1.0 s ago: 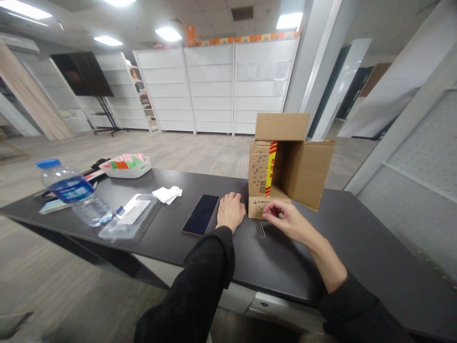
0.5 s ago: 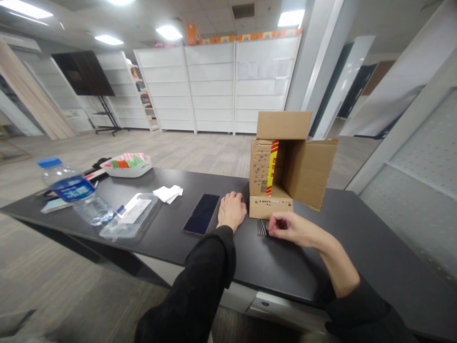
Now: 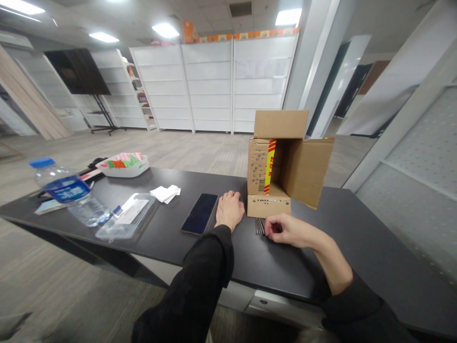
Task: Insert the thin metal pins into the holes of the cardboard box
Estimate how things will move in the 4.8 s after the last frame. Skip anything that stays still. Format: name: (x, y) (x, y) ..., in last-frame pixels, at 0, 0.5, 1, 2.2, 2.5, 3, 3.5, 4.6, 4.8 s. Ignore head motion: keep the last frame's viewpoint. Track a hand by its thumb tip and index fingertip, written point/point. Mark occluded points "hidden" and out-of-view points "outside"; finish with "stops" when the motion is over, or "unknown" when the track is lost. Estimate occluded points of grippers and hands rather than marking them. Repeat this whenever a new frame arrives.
right hand: (274, 239)/(269, 238) (272, 238)/(268, 238) (272, 238)/(268, 236) (275, 202)/(274, 202) (272, 201)/(270, 202) (271, 201)/(269, 202) (271, 199)/(269, 201) stops

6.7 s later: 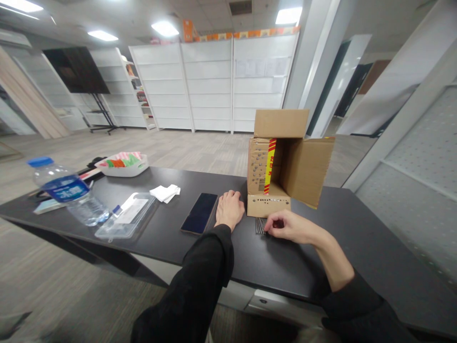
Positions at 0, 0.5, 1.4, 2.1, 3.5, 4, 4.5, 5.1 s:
right hand: (271, 233)/(266, 234) (274, 237)/(268, 236) (275, 237)/(269, 235) (271, 221)/(268, 220) (274, 201)/(271, 201) (274, 199)/(271, 201) (275, 196)/(275, 197) (279, 193)/(278, 193)

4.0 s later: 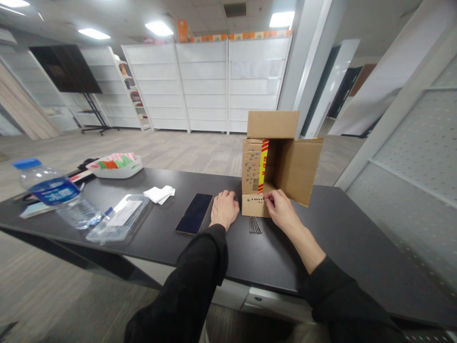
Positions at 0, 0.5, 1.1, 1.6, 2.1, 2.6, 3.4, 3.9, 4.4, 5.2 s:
thin metal pin: (265, 198) (266, 196) (269, 196) (264, 193) (266, 197) (267, 210) (264, 224) (260, 225) stops
right hand: (268, 199)/(265, 200) (269, 195)/(268, 197) (271, 192)/(271, 192) (267, 195)/(263, 192) (268, 196)/(272, 199) (270, 210)/(272, 212) (269, 224)/(270, 227) (265, 226)/(266, 229) (265, 231)/(260, 231) (268, 233)/(262, 231)

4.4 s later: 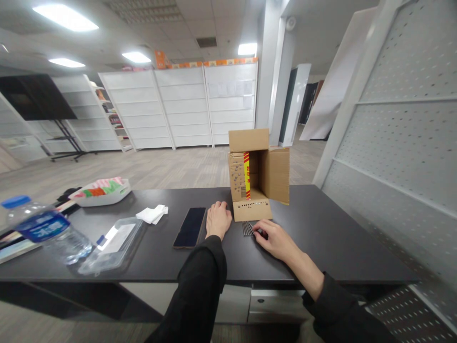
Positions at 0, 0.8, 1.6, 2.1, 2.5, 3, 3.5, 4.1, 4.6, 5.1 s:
left hand: (226, 211)/(228, 208) (226, 210)/(230, 206) (232, 215)/(238, 210) (233, 216)/(238, 210) (238, 201)/(244, 195) (240, 190)/(246, 185) (233, 191)/(238, 185) (229, 192)/(233, 187) stops
right hand: (257, 233)/(253, 234) (259, 234)/(254, 233) (262, 226)/(257, 226) (263, 220)/(258, 219) (261, 205)/(256, 205) (257, 202)/(250, 201) (259, 203)/(255, 199) (260, 206)/(256, 204) stops

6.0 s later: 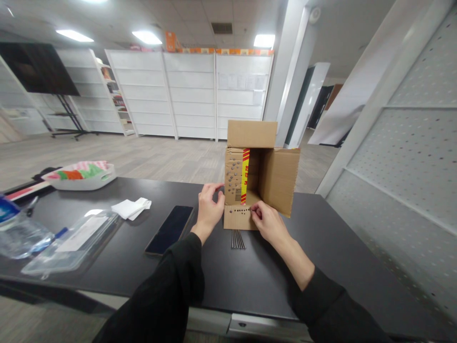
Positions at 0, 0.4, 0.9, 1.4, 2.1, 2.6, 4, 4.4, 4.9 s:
thin metal pin: (251, 209) (250, 209) (250, 208) (250, 208) (251, 208) (252, 207) (256, 217) (252, 246) (244, 241)
right hand: (255, 213)/(252, 212) (254, 212)/(252, 212) (254, 212)/(253, 212) (254, 211)/(253, 211) (254, 209)/(254, 209) (255, 207)/(255, 207) (261, 226)/(261, 226) (263, 250)/(261, 253) (253, 251)/(249, 255)

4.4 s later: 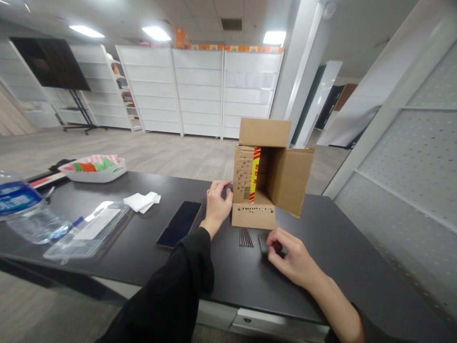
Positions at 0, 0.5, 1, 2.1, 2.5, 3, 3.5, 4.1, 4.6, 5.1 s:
thin metal pin: (260, 244) (252, 238) stops
right hand: (272, 248)/(271, 251) (261, 249)/(257, 252) (260, 247)/(255, 252) (270, 204)/(266, 201) (266, 209)/(263, 207) (267, 211)/(264, 211) stops

